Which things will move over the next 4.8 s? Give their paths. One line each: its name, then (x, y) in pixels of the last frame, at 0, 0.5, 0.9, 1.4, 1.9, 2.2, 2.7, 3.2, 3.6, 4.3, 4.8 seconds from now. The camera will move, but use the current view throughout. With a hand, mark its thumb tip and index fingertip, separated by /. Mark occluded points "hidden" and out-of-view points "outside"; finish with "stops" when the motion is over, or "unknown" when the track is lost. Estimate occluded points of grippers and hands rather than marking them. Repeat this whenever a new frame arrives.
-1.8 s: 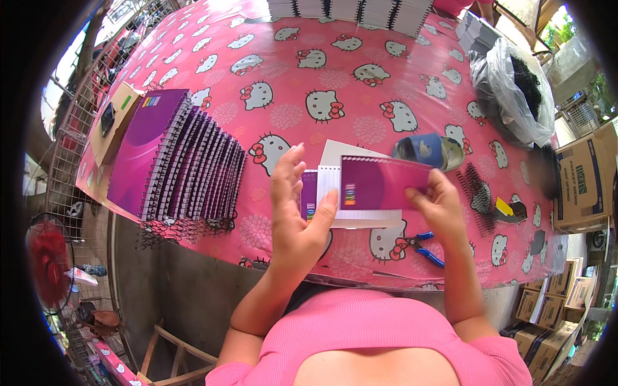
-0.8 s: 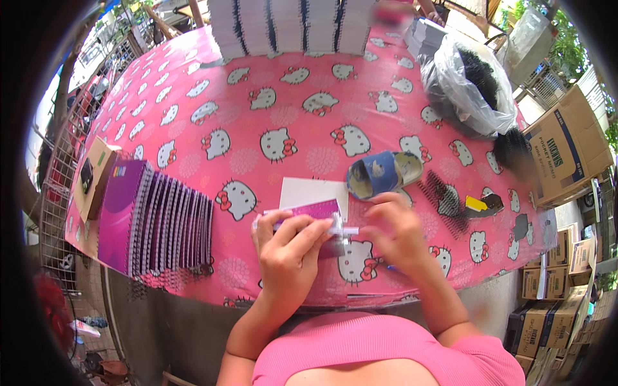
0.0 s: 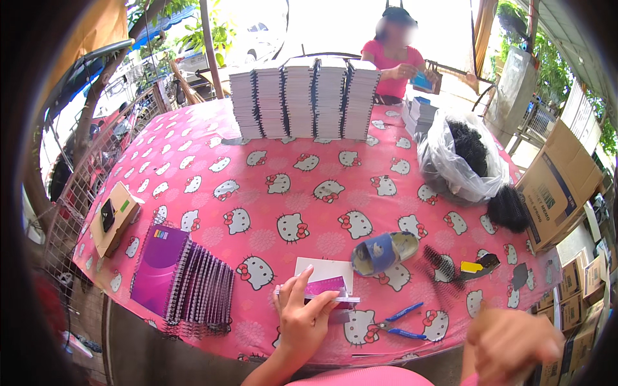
black spiral binding coil: hidden hidden hidden hidden hidden hidden hidden (433, 263) (385, 302) (399, 297) (398, 300)

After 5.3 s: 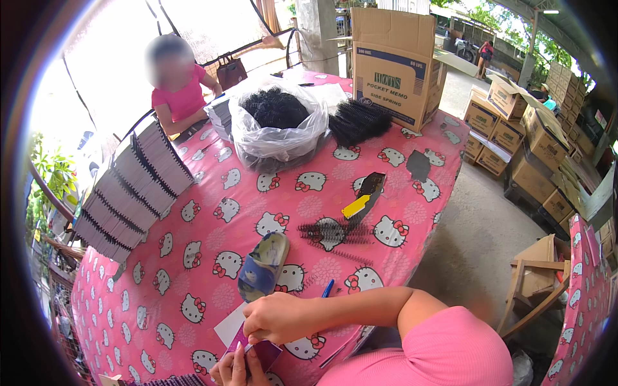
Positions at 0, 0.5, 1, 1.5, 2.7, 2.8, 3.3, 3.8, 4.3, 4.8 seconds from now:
black spiral binding coil: (306, 293) (306, 301) (304, 300) (300, 304) (285, 311) (290, 310) (293, 318) (283, 328) hidden hidden
blue slide sandal: (263, 267) (263, 267) (263, 267) (263, 267) (248, 267) (246, 268) (233, 319) (246, 290) (260, 278) (260, 278)
left hand: (252, 348)/(241, 345) (248, 346)/(236, 344) (250, 349)/(240, 346) (250, 349)/(239, 347) (254, 350)/(236, 349) (255, 347)/(237, 349) (247, 348)/(225, 350) (247, 346)/(231, 346) (255, 349)/(243, 355) (254, 348)/(242, 354)
right hand: (256, 342)/(253, 335) (249, 343)/(248, 328) (259, 351)/(253, 334) (252, 347)/(249, 336) (274, 266)/(258, 245) (265, 289)/(249, 267) (255, 316)/(227, 307) (270, 275)/(251, 263) (255, 343)/(247, 333) (259, 340)/(252, 329)

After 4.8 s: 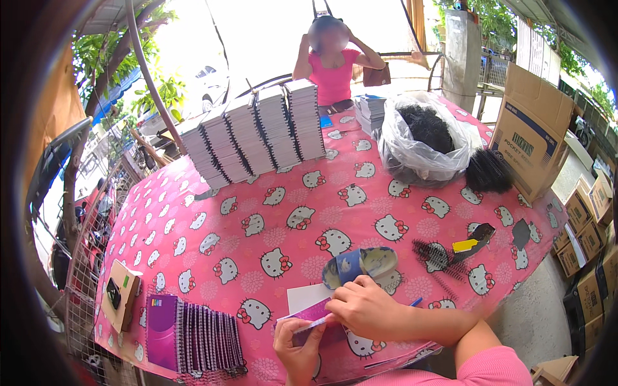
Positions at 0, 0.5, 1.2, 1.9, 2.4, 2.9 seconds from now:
black spiral binding coil: hidden hidden hidden (356, 313) (335, 323) (317, 321)
right hand: (334, 320)/(336, 308) (335, 324)/(335, 309) (333, 321)/(338, 312) (352, 309)/(364, 289) (339, 341)/(344, 314) (333, 344)/(332, 317)

